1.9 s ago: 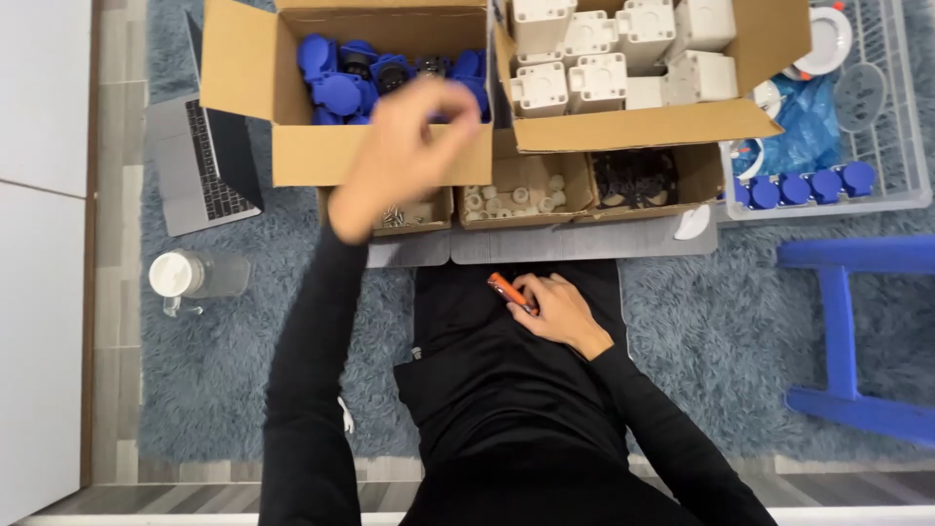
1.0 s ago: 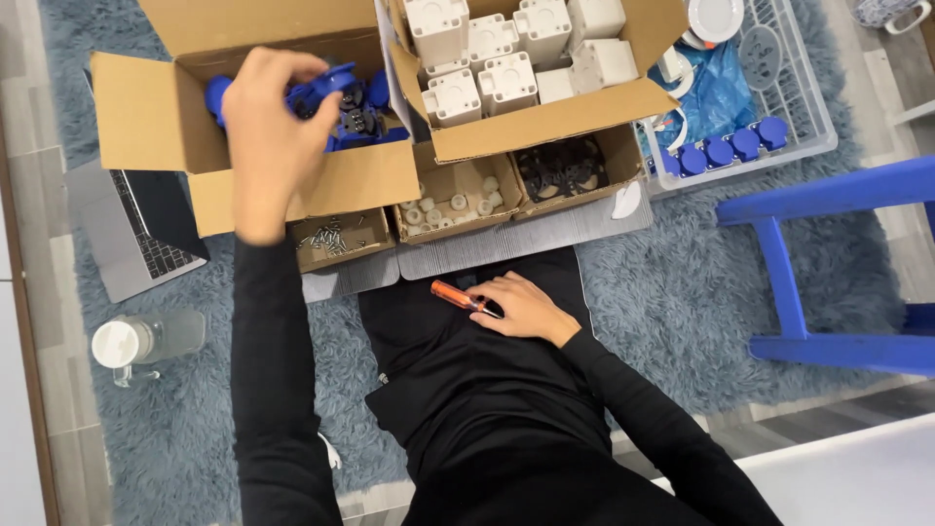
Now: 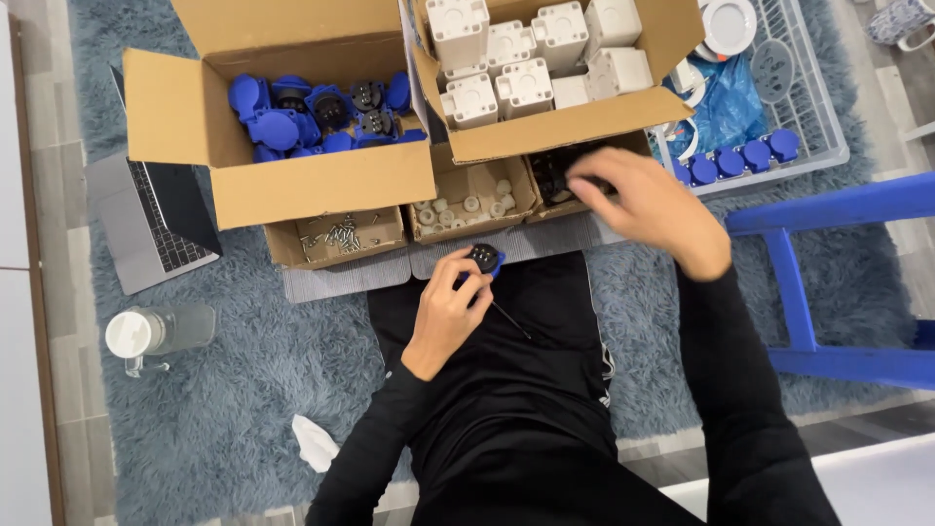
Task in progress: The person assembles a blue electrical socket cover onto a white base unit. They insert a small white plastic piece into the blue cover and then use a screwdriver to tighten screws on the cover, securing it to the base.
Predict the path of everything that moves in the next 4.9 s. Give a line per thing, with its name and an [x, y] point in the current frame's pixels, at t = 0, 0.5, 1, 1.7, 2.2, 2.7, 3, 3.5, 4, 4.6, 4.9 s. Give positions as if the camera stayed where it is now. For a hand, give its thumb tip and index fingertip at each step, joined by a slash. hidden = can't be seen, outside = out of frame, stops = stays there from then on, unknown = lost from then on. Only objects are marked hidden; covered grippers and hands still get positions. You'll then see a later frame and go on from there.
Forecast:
black rubber gasket: hidden hidden hidden [540, 234] [506, 249] [481, 262] [480, 261] [479, 253] stops
left hand: [482, 279]/[485, 283] [491, 273]/[484, 268] [496, 276]/[482, 275] [479, 282]/[467, 275] [479, 273]/[478, 259] [459, 265]/[456, 252] [458, 270]/[462, 255] [460, 258]/[470, 253] [463, 260]/[470, 253] stops
right hand: [572, 185]/[568, 179] [561, 181]/[575, 149] [578, 172]/[583, 160] [571, 218]/[564, 199] [525, 245]/[519, 230] [506, 262]/[500, 266] [500, 262]/[498, 265] [497, 257]/[494, 252] stops

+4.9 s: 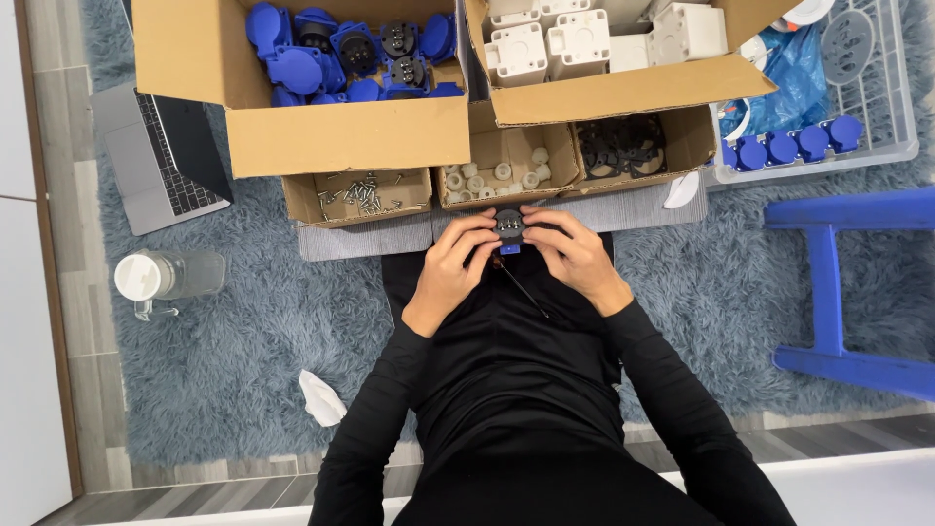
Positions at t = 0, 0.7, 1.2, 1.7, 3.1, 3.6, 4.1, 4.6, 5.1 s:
blue socket cover: [508, 229] [506, 231] [509, 235] [518, 248] [498, 258] [500, 252] [478, 249] [452, 253] [516, 274]
black rubber gasket: [508, 226] [506, 232] [509, 236] [518, 251] [498, 258] [500, 250] [475, 248] [455, 253] hidden
white base unit: [513, 7] [513, 7] [513, 7] [513, 7] [513, 7] outside [626, 101] [555, 248] [535, 270]
left hand: [497, 239]/[497, 236] [505, 262]/[493, 249] [516, 257]/[488, 218] [524, 269]/[502, 229] [473, 253]/[489, 238] [473, 256]/[473, 246] [468, 270]/[474, 224] [459, 287]/[433, 216] [531, 304]/[521, 251]
right hand: [525, 233]/[520, 231] [527, 239]/[520, 237] [540, 223]/[532, 216] [534, 230]/[533, 227] [549, 44]/[550, 19] [518, 2]/outside [594, 139]/[674, 59] [528, 287]/[553, 219] [509, 301]/[518, 236]

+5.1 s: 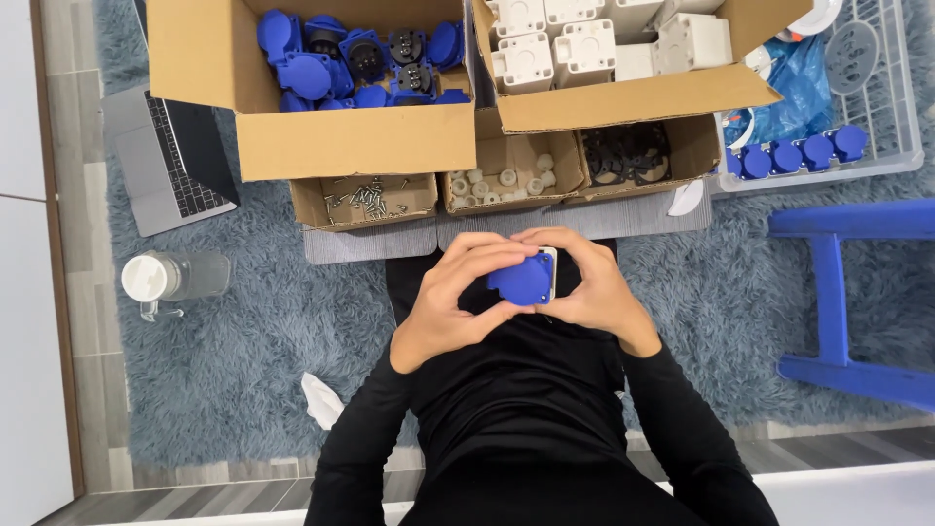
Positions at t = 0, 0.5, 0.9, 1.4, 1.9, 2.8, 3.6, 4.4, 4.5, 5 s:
blue socket cover: [522, 278] [519, 284] [497, 292] [479, 277] [472, 277] [456, 270] [463, 272] [482, 284] [485, 286] [509, 310]
white base unit: [541, 273] [518, 265] [504, 270] [495, 252] [492, 251] [480, 250] [478, 245] [481, 253] [483, 254] [504, 281]
small white plastic plug: hidden hidden hidden hidden hidden [516, 170] [516, 247] [520, 255] [522, 257] hidden
left hand: [536, 307]/[527, 254] [541, 336]/[521, 236] [517, 311]/[503, 230] [493, 287]/[487, 223] [475, 285]/[475, 236] [452, 270]/[473, 222] [470, 273]/[468, 221] [512, 305]/[479, 229] [515, 306]/[478, 233] [538, 323]/[507, 254]
right hand: [514, 304]/[524, 239] [510, 308]/[519, 250] [515, 328]/[499, 256] [504, 182]/[497, 178] [509, 189]/[502, 184] [516, 180]/[503, 171] [519, 257]/[514, 242] [517, 262]/[519, 257] [519, 262]/[520, 250] [540, 240]/[524, 276]

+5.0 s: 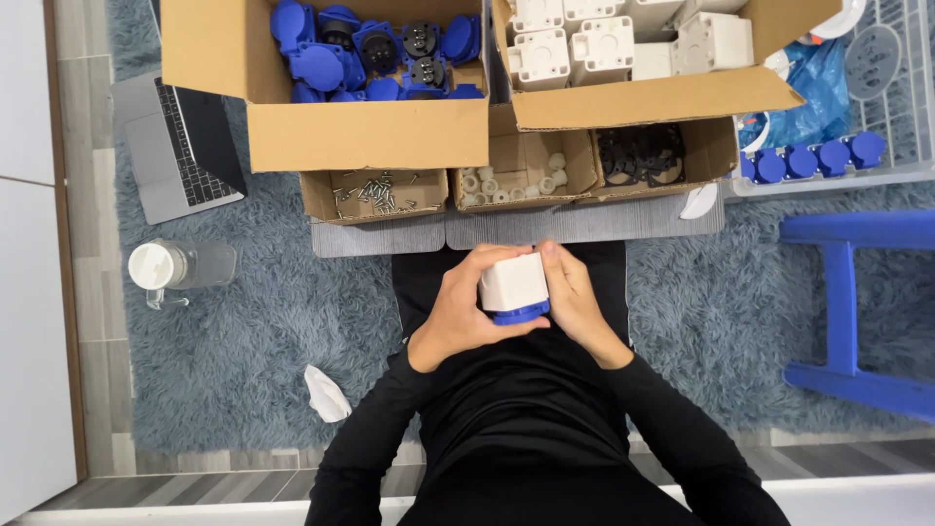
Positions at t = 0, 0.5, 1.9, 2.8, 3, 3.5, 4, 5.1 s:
orange-handled screwdriver: hidden hidden [546, 315] [546, 248] [483, 214] [458, 187] [454, 186] [608, 214]
blue socket cover: [519, 311] [515, 305] [510, 234] stops
white base unit: [514, 282] [513, 274] [498, 241] stops
left hand: [547, 324]/[518, 254] [533, 327]/[503, 249] [527, 262]/[492, 211] [531, 257]/[489, 211] [527, 264]/[478, 221] [560, 322]/[558, 300] [560, 320]/[559, 308] [432, 225]/[423, 210]
right hand: [550, 241]/[533, 276] [552, 269]/[528, 270] [505, 291]/[520, 288] [598, 234]/[735, 190] [543, 212]/[623, 192] [467, 196]/[504, 172] [462, 193]/[494, 172] [674, 199]/[770, 167]

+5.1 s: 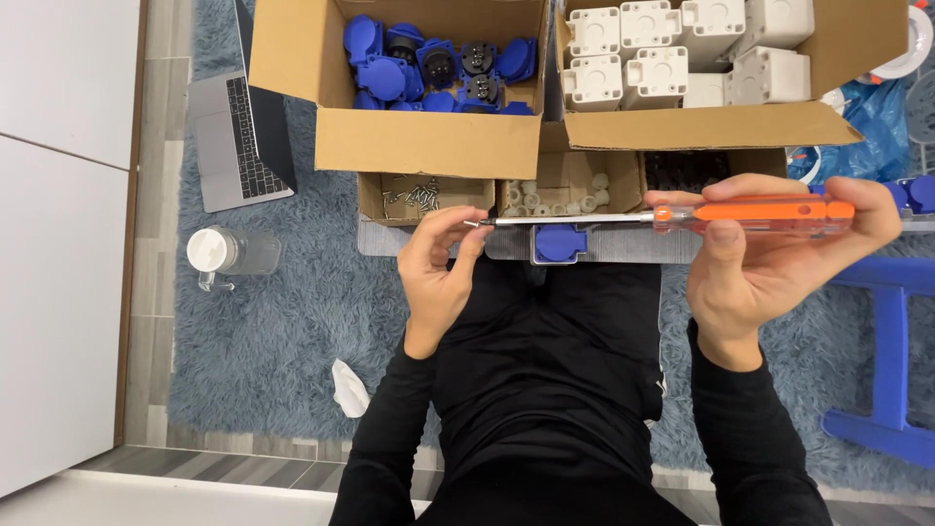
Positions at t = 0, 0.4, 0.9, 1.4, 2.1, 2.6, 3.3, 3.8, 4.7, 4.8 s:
orange-handled screwdriver: [672, 218] [671, 216] [674, 210] [664, 218] [631, 218] [630, 222] [632, 231] stops
small metal screw: [476, 224] [482, 225] [503, 239] [580, 252] stops
left hand: [481, 228]/[474, 213] [481, 233]/[476, 224] [502, 246]/[498, 243] [582, 280]/[574, 246] [573, 263]/[567, 242] stops
right hand: [727, 215]/[827, 191] [723, 212]/[819, 188] [709, 206]/[810, 166] [664, 222]/[731, 152] [618, 235]/[661, 158] [613, 227]/[651, 167] [585, 240]/[648, 175] [648, 251]/[626, 183] [648, 246]/[627, 207] [662, 243]/[629, 200]

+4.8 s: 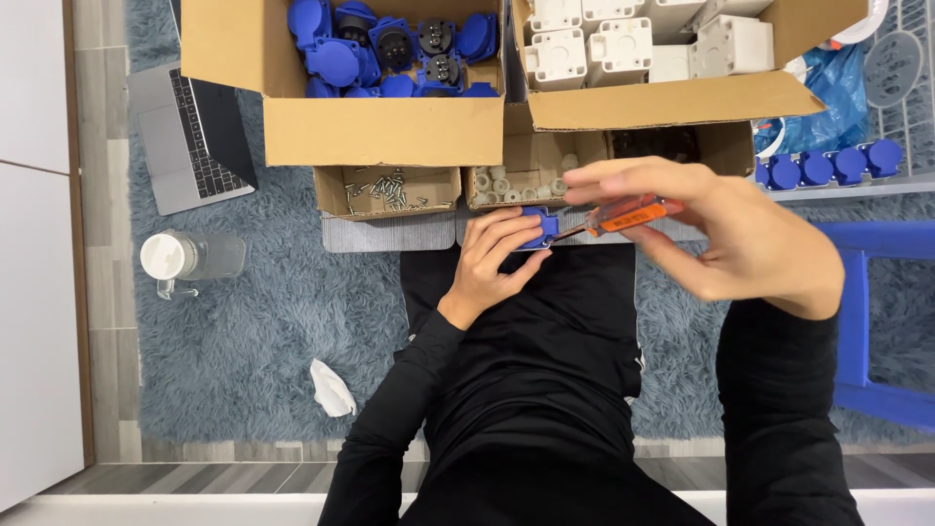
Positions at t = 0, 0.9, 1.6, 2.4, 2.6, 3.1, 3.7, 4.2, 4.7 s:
orange-handled screwdriver: [602, 221] [597, 219] [590, 222] [590, 220] [587, 229] [586, 234] [585, 225] [581, 233] [517, 181]
right hand: [636, 227]/[600, 185] [624, 226]/[598, 176] [561, 266]/[594, 176] [549, 248]/[593, 168] [619, 239]/[582, 196] [557, 242]/[580, 203] [587, 265]/[578, 217] [572, 260]/[594, 194] [548, 191]/[585, 157]

